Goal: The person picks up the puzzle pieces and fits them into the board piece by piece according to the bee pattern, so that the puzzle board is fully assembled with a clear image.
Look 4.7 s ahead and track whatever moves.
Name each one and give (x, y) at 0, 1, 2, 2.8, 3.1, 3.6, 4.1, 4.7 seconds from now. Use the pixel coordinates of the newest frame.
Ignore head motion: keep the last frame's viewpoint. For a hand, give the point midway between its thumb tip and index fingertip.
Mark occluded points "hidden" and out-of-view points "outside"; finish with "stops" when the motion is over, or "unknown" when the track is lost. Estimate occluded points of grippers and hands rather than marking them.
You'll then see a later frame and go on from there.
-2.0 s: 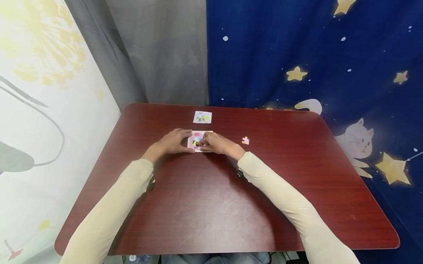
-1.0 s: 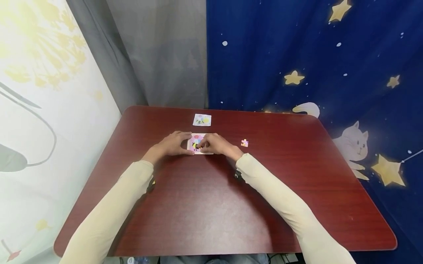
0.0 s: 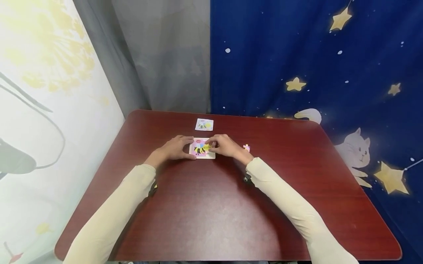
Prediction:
pink jigsaw piece with yellow patch: (247, 148) (247, 148) (245, 148) (235, 147) (227, 148) (217, 150) (211, 151) (209, 153)
right hand: (203, 147) (228, 141) (240, 149) (230, 148) (222, 149) (212, 151) (206, 153) (203, 154)

